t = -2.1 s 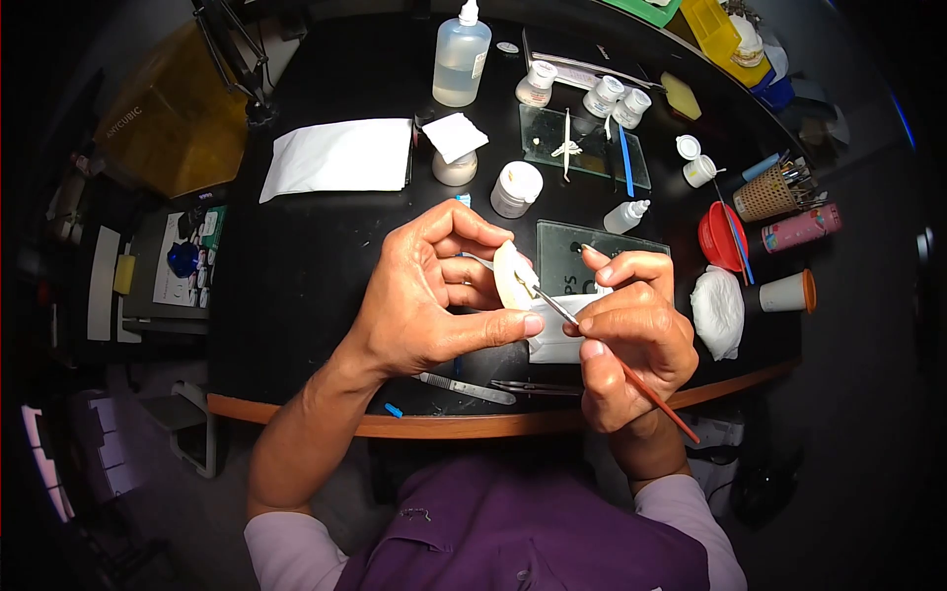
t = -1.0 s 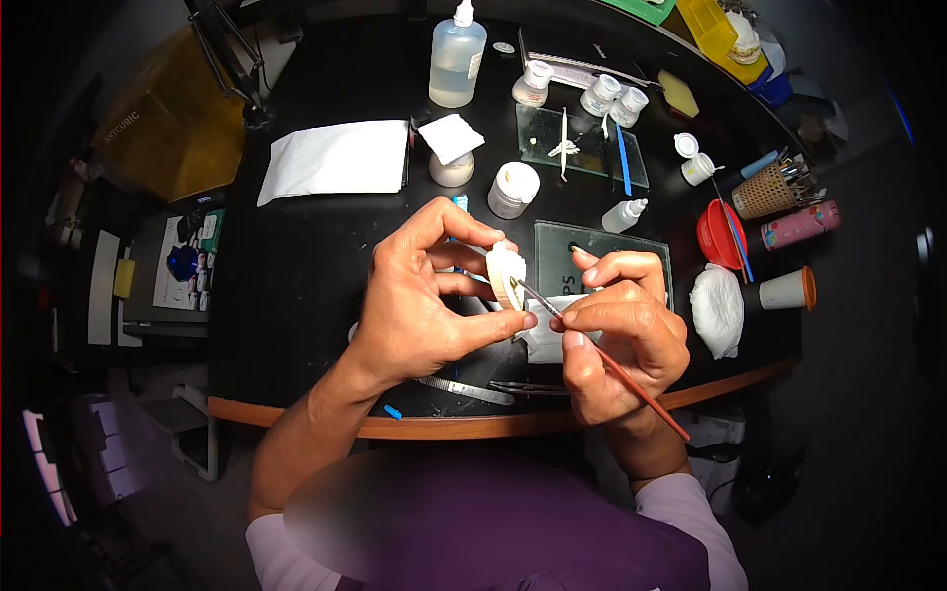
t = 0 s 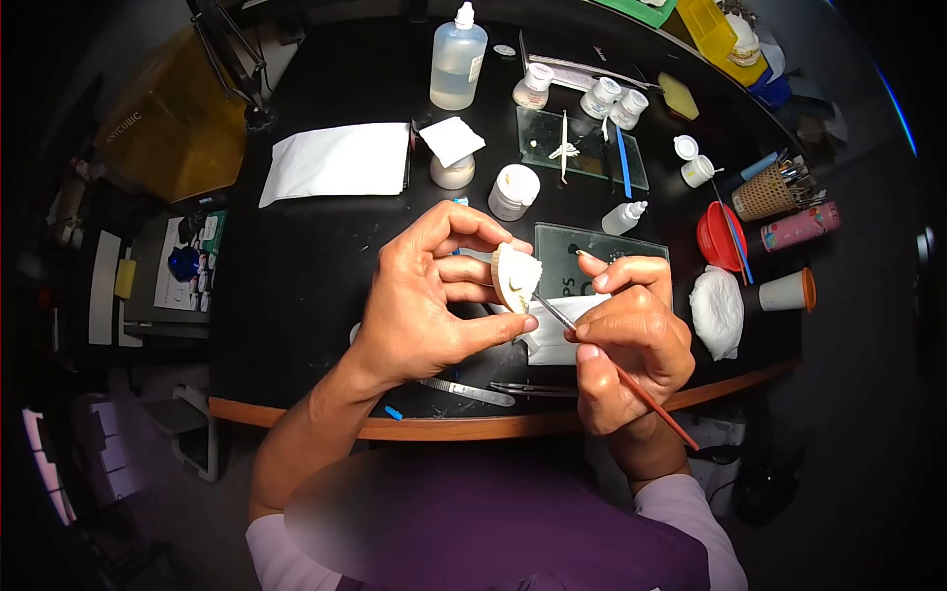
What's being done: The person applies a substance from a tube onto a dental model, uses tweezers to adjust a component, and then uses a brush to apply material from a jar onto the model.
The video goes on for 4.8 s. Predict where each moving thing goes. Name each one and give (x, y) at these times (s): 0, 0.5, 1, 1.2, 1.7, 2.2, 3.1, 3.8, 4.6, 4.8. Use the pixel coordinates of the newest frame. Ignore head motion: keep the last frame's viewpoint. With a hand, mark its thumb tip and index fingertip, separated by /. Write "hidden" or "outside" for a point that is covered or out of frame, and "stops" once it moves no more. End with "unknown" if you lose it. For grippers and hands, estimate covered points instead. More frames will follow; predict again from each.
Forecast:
thin red-handled brush: (616, 369) (626, 350) (623, 350) (617, 359) (615, 364) (611, 363) (608, 363) (633, 344) (640, 337) (644, 348)
right hand: (581, 348)/(582, 331) (596, 330)/(598, 315) (593, 331)/(596, 317) (582, 337)/(584, 322) (580, 344)/(578, 329) (576, 344)/(574, 328) (574, 342)/(574, 326) (597, 329)/(593, 314) (607, 327)/(600, 316) (609, 333)/(605, 320)

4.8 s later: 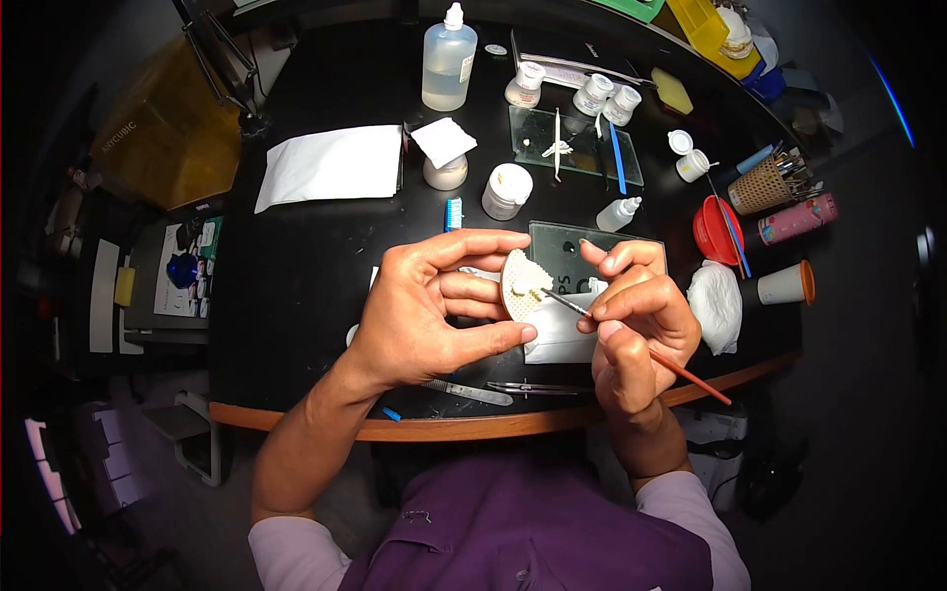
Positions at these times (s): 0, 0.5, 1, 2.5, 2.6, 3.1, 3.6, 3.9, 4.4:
cream wedge-shaped dental model tray: (522, 284) (518, 285) (518, 285) (317, 349) stops
thin red-handled brush: (638, 346) (617, 354) (621, 363) (487, 393) (465, 393) (375, 357) (478, 419) (508, 429) (575, 392)
small white jar of paste: hidden hidden hidden (359, 355) (359, 355) (358, 351) (427, 394) (451, 417) (454, 408)
small white jar lid: (352, 337) (352, 337) (352, 337) (352, 337) (352, 337) (356, 339) (433, 391) (473, 417) (538, 398)
left hand: (521, 338)/(525, 240) (520, 332)/(516, 247) (517, 332)/(515, 246) (341, 369)/(292, 340) (342, 367)/(292, 344) (336, 370)/(281, 347) (430, 407)/(399, 379) (462, 425)/(396, 356) (471, 424)/(410, 385)
right hand: (602, 331)/(598, 318) (585, 340)/(582, 321) (589, 345)/(586, 330) (451, 368)/(445, 363) (421, 374)/(420, 365) (353, 361)/(346, 332) (404, 423)/(428, 388) (455, 446)/(455, 412) (556, 400)/(531, 379)

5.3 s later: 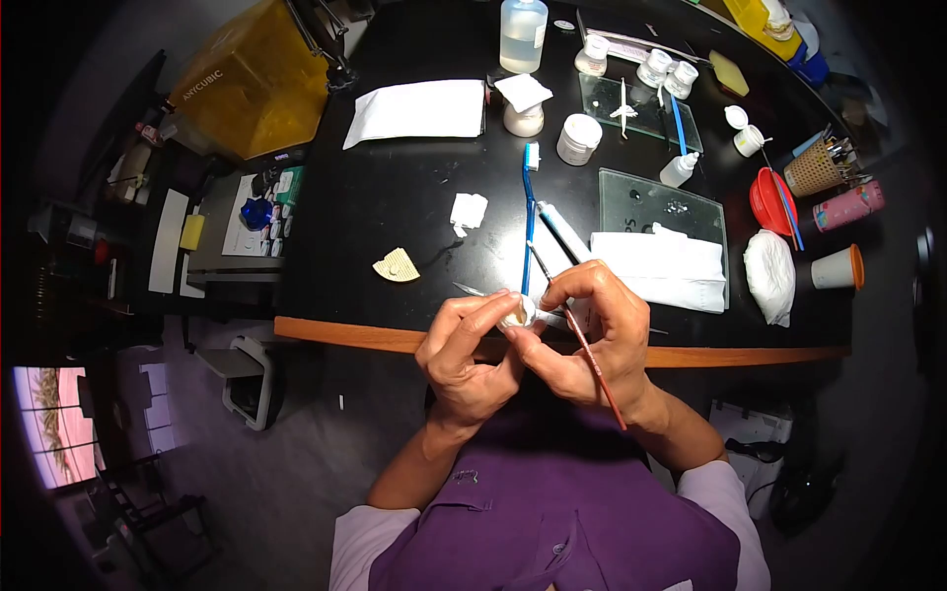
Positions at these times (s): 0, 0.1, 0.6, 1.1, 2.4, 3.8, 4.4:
thin red-handled brush: (580, 335) (582, 330) (601, 318) (620, 314) (623, 317) (615, 304) (613, 284)
small white jar lid: (582, 313) (582, 309) (594, 306) (622, 327) hidden hidden (589, 314)
left hand: (529, 327)/(507, 295) (533, 326)/(501, 291) (531, 333)/(486, 297) stops
right hand: (519, 330)/(550, 306) (522, 324)/(554, 300) (560, 309)/(567, 286) (578, 306)/(585, 293) (536, 322)/(560, 309) (532, 314)/(552, 306) (547, 301)/(548, 299)

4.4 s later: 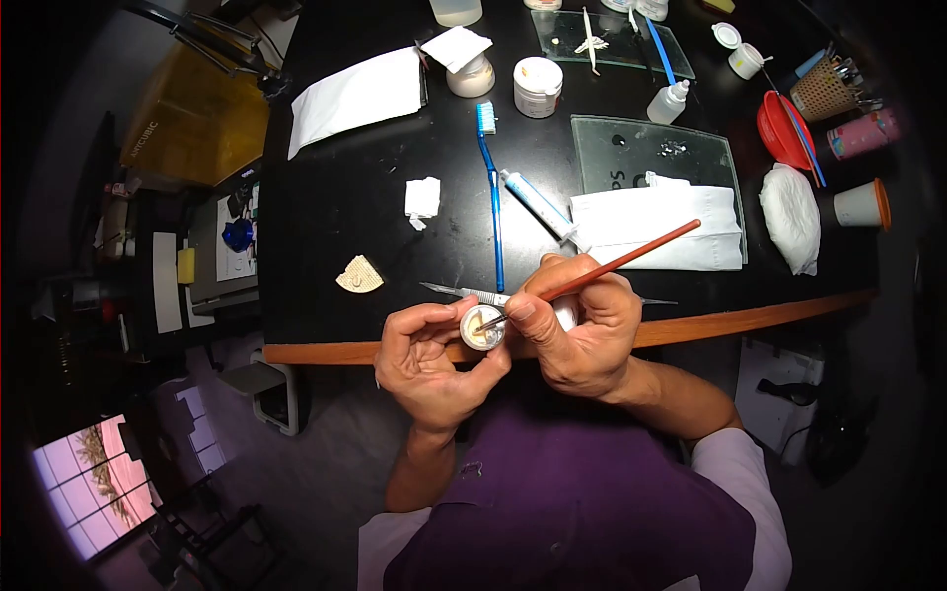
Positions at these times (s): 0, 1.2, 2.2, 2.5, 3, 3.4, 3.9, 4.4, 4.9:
thin red-handled brush: (589, 275) (615, 322) (632, 333) (594, 311) (584, 313) (586, 310) (593, 240) (584, 259) (609, 290)
small white jar of paste: (482, 327) (485, 325) (481, 323) (479, 323) (500, 318) (508, 313) (519, 302) (558, 301) (566, 291)
small white jar lid: (564, 315) hidden hidden hidden (590, 322) (593, 313) (592, 274) (580, 275) (568, 277)
left hand: (504, 340)/(448, 306) (520, 334)/(449, 307) (509, 330)/(438, 298) (508, 336)/(437, 294) (521, 334)/(449, 304) (530, 327)/(465, 301) (542, 320)/(473, 286) (576, 319)/(520, 294) (587, 301)/(529, 288)
right hand: (504, 311)/(510, 303) (502, 334)/(537, 335) (537, 348)/(558, 320) (519, 311)/(531, 285) (517, 310)/(531, 287) (514, 311)/(534, 275) (587, 211)/(548, 213) (557, 238)/(518, 223) (556, 253)/(527, 234)

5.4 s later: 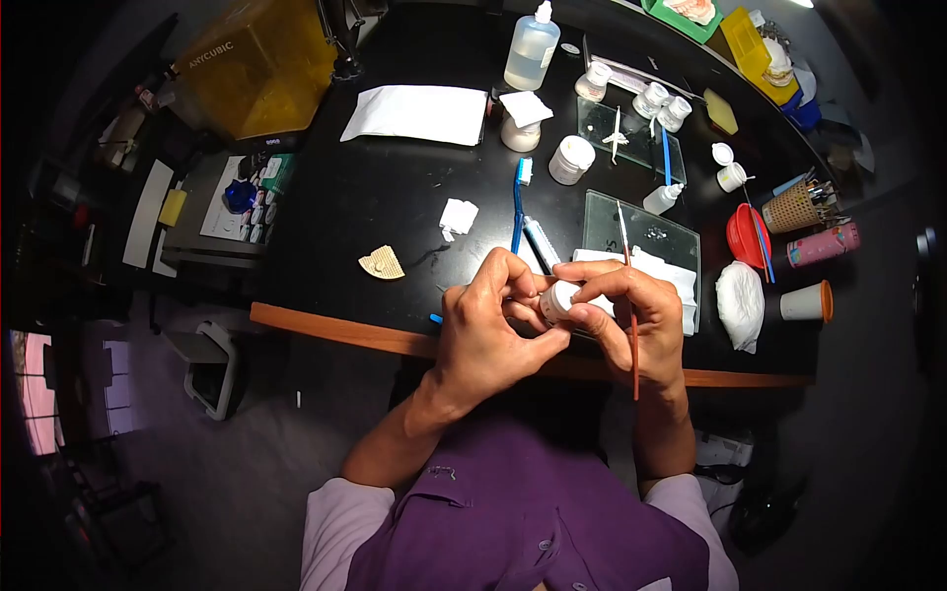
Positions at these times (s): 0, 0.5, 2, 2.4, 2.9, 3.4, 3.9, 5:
cream wedge-shaped dental model tray: (382, 263) (382, 263) (399, 260) (543, 218) (548, 234) stops
thin red-handled brush: (632, 301) (633, 308) (598, 268) (687, 254) (651, 264) (639, 277) (630, 279) (630, 284)
small white jar of paste: (553, 303) (557, 314) (482, 249) (482, 249) hidden hidden hidden hidden
small white jar lid: (567, 298) (566, 305) (483, 241) (483, 241) hidden hidden hidden hidden
left hand: (567, 323)/(524, 292) (563, 321)/(524, 309) (399, 274)/(383, 195) (537, 235)/(565, 138) (544, 245)/(568, 162) (538, 246)/(567, 169) stops
right hand: (567, 314)/(579, 299) (554, 324)/(595, 312) (580, 249)/(559, 214) (665, 243)/(649, 221) (627, 252)/(611, 240) (607, 268)/(599, 253) (604, 273)/(597, 253) (608, 282)/(601, 260)

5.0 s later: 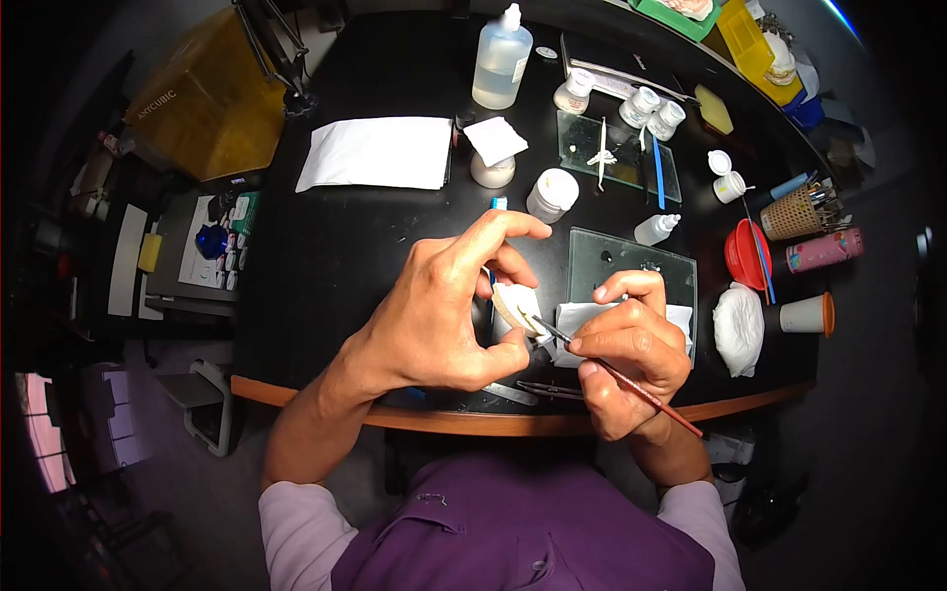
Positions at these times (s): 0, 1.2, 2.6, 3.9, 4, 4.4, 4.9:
cream wedge-shaped dental model tray: (516, 309) (526, 314) (534, 342) stops
thin red-handled brush: (614, 372) (629, 371) (640, 364) stops
left hand: (509, 329)/(542, 234) (522, 336)/(549, 237) (512, 364)/(573, 267) stops
right hand: (590, 367)/(581, 350) (598, 364)/(590, 346) (607, 369)/(598, 358) (609, 369)/(601, 355) (608, 369)/(600, 355) (607, 374)/(595, 362) (612, 374)/(603, 360)

